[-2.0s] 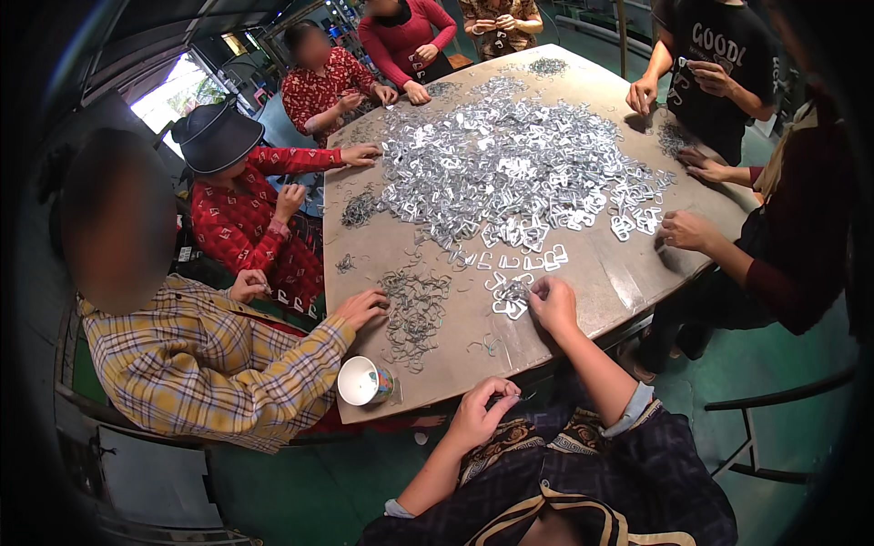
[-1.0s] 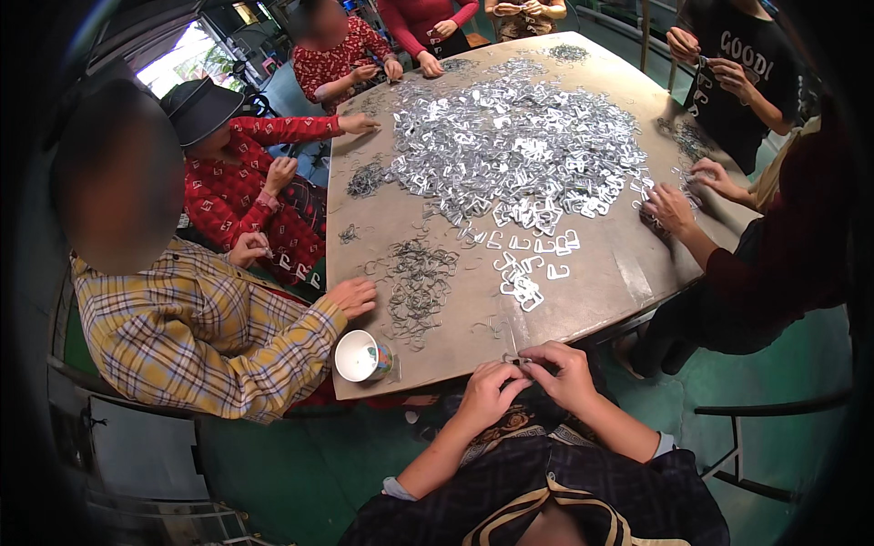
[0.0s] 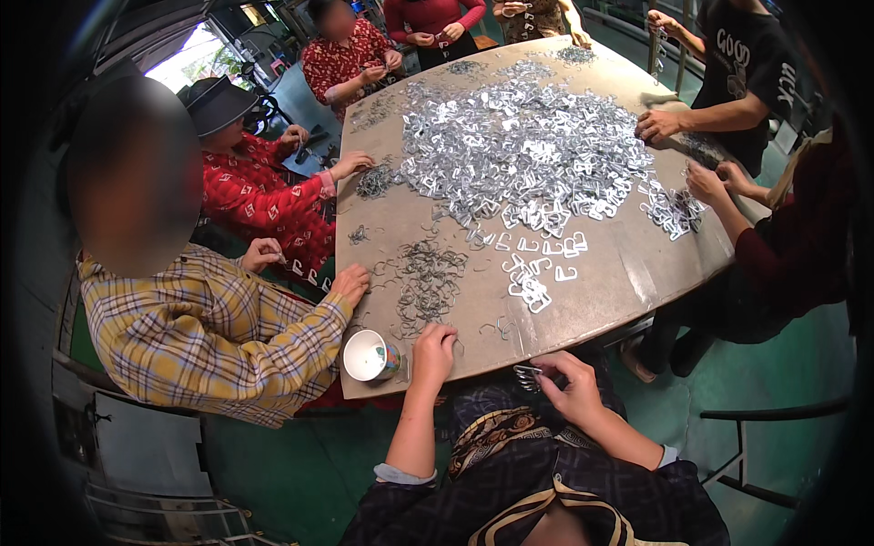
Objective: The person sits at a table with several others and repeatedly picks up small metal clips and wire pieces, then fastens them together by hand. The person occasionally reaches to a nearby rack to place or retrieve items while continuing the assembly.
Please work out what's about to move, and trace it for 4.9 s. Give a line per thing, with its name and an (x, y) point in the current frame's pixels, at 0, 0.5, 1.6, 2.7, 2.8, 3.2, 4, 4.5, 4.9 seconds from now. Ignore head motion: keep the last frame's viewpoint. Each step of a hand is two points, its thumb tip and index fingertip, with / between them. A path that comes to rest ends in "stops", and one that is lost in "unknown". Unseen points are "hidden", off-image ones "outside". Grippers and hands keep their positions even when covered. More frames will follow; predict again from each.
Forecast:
chain of metal hooks and wire rings: (527, 377) (526, 375) (525, 381) (527, 377) (531, 373) (532, 371) (527, 366) (524, 363) (525, 357)
flat silver metal hook: (538, 302) (538, 302) (538, 302) (529, 340) (528, 348) (527, 354) hidden hidden hidden
left hand: (450, 336)/(450, 332) (458, 353)/(459, 350) (517, 382)/(514, 379) (527, 378)/(525, 376) (529, 379)/(527, 375) (529, 380)/(526, 377) (447, 346)/(446, 340) (471, 336)/(469, 334) (516, 362)/(515, 358)
right hand: (539, 378)/(535, 362) (535, 381)/(532, 364) (531, 388)/(529, 364) (537, 343)/(538, 339) (538, 352)/(538, 346) (538, 361)/(537, 353) unknown

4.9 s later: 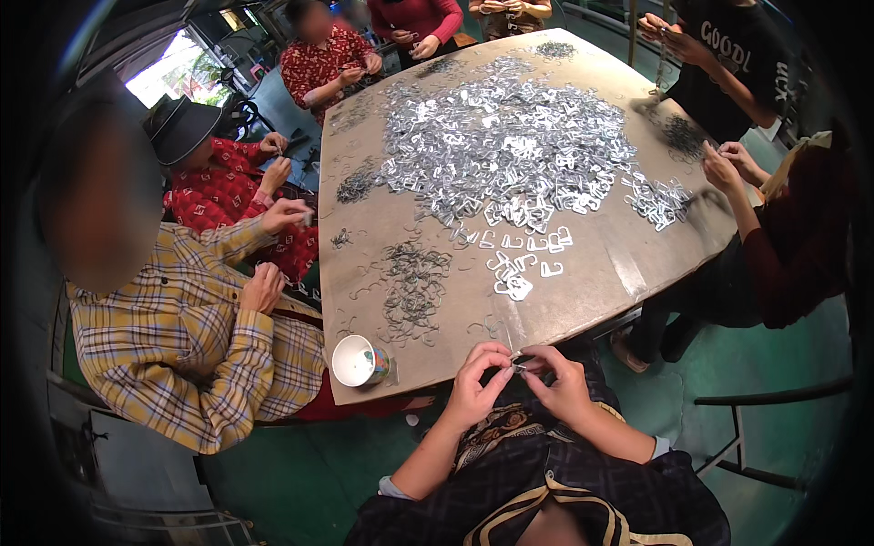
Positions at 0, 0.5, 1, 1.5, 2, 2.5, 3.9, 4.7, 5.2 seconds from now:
chain of metal hooks and wire rings: (518, 364) (519, 381) (524, 378) (527, 373) (521, 367) (521, 380) (519, 380) stops
flat silver metal hook: (520, 288) (520, 288) (520, 288) (524, 351) (516, 365) hidden hidden hidden hidden
left hand: (509, 370)/(507, 365) (508, 380)/(510, 374) (516, 380)/(517, 376) (520, 378)/(519, 372) (523, 382)/(518, 376) (433, 345)/(430, 341) (440, 318)/(439, 312) (440, 308)/(440, 299) (468, 325)/(464, 319)
right hand: (525, 374)/(526, 350) (536, 327)/(540, 309) (532, 295)/(534, 289) (539, 348)/(538, 349) (531, 372)/(533, 365) (534, 380)/(538, 374) (532, 380)/(534, 375) (527, 386)/(531, 382) (530, 387)/(534, 383)

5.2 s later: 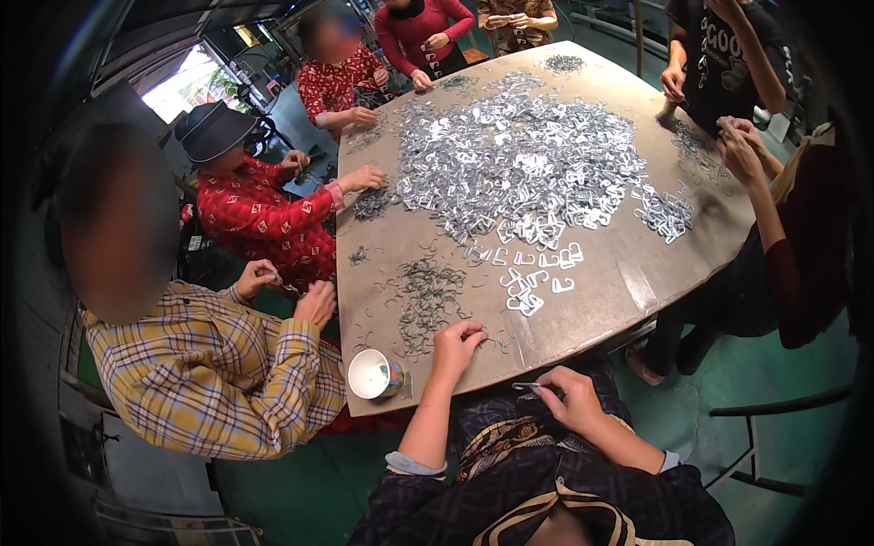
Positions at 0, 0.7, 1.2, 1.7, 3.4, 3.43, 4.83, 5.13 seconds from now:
flat silver metal hook: (563, 284) (563, 284) (563, 284) (563, 284) (524, 371) (523, 371) hidden hidden
left hand: (483, 334)/(480, 329) (525, 380)/(516, 378) (533, 384)/(528, 382) (527, 389)/(523, 387) (532, 387)/(525, 387) (531, 387)/(524, 387) (525, 397)/(528, 395) (528, 389)/(532, 388)
right hand: (537, 390)/(541, 386) (539, 386)/(542, 379) (538, 389)/(541, 381) (559, 348)/(560, 333) (534, 379)/(531, 374) (534, 380)/(531, 374) (543, 395)/(542, 388) (541, 393)/(540, 383)

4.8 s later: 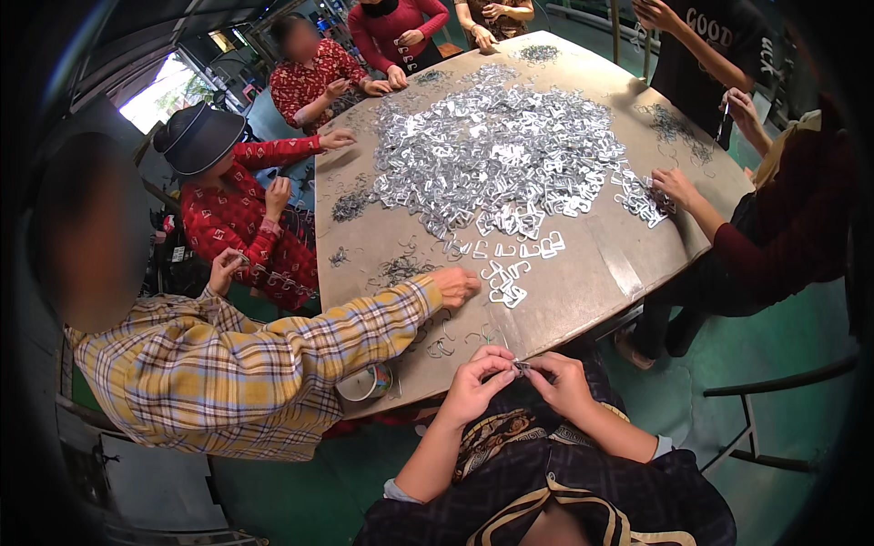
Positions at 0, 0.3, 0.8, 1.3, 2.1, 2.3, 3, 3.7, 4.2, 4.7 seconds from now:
chain of metal hooks and wire rings: (520, 369) (521, 365) (521, 374) (517, 372) (519, 352) (514, 352) (516, 355) (517, 368) (517, 366) (522, 382)
flat silver metal hook: (515, 296) (515, 296) (515, 296) (514, 288) (515, 344) (508, 346) hidden hidden hidden hidden
left hand: (511, 375)/(514, 373) (513, 367)/(517, 366) (511, 373)/(516, 369) (511, 370)/(515, 368) (516, 359)/(515, 357) (515, 361)/(514, 359) (447, 321)/(444, 319) (478, 321)/(474, 309) (495, 323)/(497, 319) (495, 313)/(498, 309)
right hand: (528, 373)/(528, 365) (527, 371)/(525, 362) (529, 304)/(520, 285) (527, 291)/(526, 287) (523, 346)/(523, 339) (523, 350)/(523, 344) (529, 357)/(529, 351) (528, 366)/(528, 359) (529, 369)/(530, 362) (533, 382)/(532, 374)

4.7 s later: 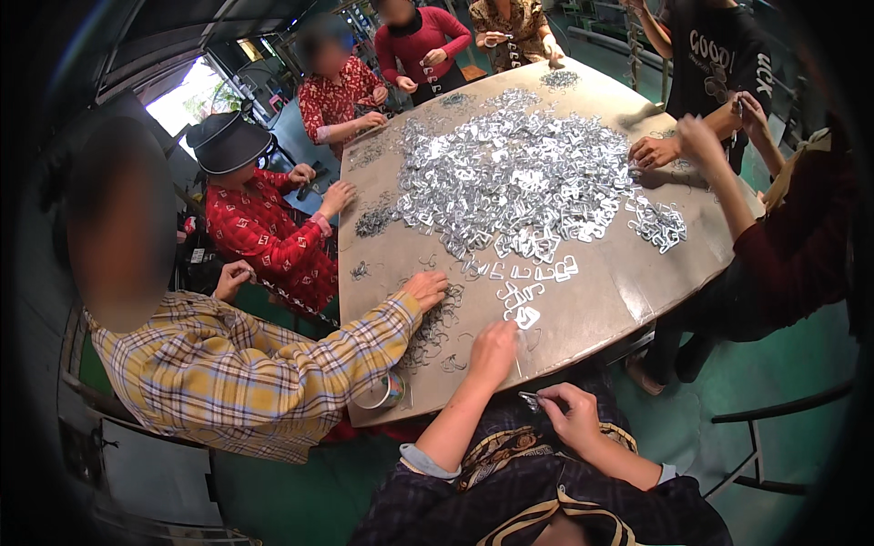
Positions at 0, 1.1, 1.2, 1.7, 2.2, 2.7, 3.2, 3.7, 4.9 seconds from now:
chain of metal hooks and wire rings: (531, 401) (530, 390) (530, 392) (530, 398) (525, 397) (533, 396) (536, 383) (534, 372) (535, 383)
flat silver metal hook: (527, 317) (527, 317) (527, 317) (527, 317) (527, 317) (517, 309) (535, 344) (531, 368) hidden
left hand: (509, 335)/(512, 330) (523, 397)/(524, 393) (524, 397)/(525, 393) (520, 406)/(516, 401) (523, 401)/(520, 398) (531, 399)/(530, 392) (540, 391)/(536, 385) (542, 390)/(536, 386) (521, 389)/(520, 382)
right hand: (542, 402)/(542, 394) (541, 396)/(546, 379) (541, 398)/(546, 381) (533, 401)/(535, 384) (538, 319)/(527, 308) (528, 309)/(527, 305) (542, 346)/(545, 344) (544, 372)/(543, 365) (547, 384)/(547, 376)

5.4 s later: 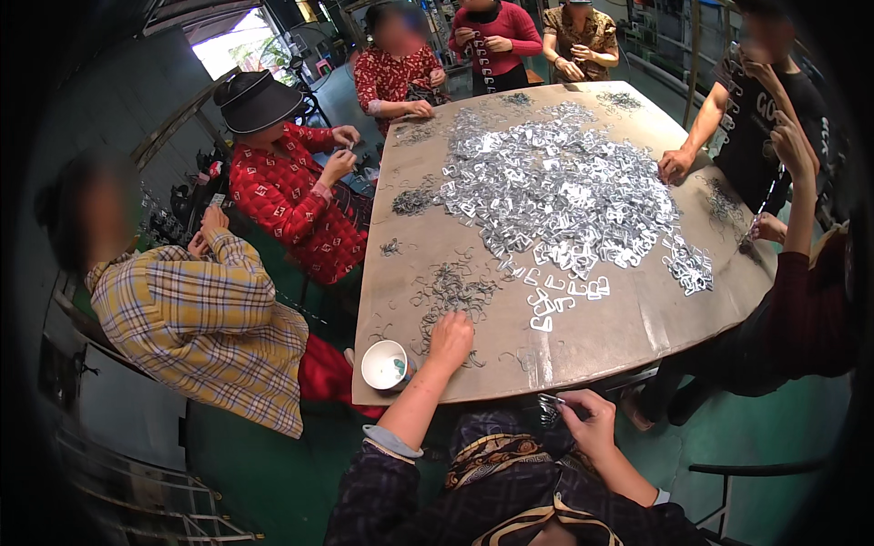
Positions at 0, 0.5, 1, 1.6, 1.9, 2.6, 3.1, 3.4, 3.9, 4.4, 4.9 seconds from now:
chain of metal hooks and wire rings: (549, 408) (554, 406) (550, 399) (550, 408) (552, 413) (555, 392) (546, 394) (544, 399) (530, 388) (515, 386) (515, 390)
flat silver metal hook: (541, 324) (541, 324) (541, 324) (541, 324) (540, 320) (548, 373) (538, 387) (540, 389) (531, 384) (519, 385) (517, 390)
left hand: (466, 330)/(465, 330) (476, 347)/(472, 346) (544, 406)/(537, 403) (544, 411)/(542, 408) (545, 416)/(546, 413) (548, 403)/(547, 399) (545, 409)/(542, 404) (489, 377)/(482, 369) (470, 360)/(470, 355) stops
right hand: (560, 406)/(561, 397) (561, 409)/(564, 394) (554, 409)/(558, 388) (563, 349)/(564, 335) (552, 329)/(548, 323) (565, 384)/(554, 366) (556, 400)/(551, 378) (556, 401)/(552, 382) (542, 394)/(537, 372) (528, 394)/(523, 369) (526, 398)/(525, 371)

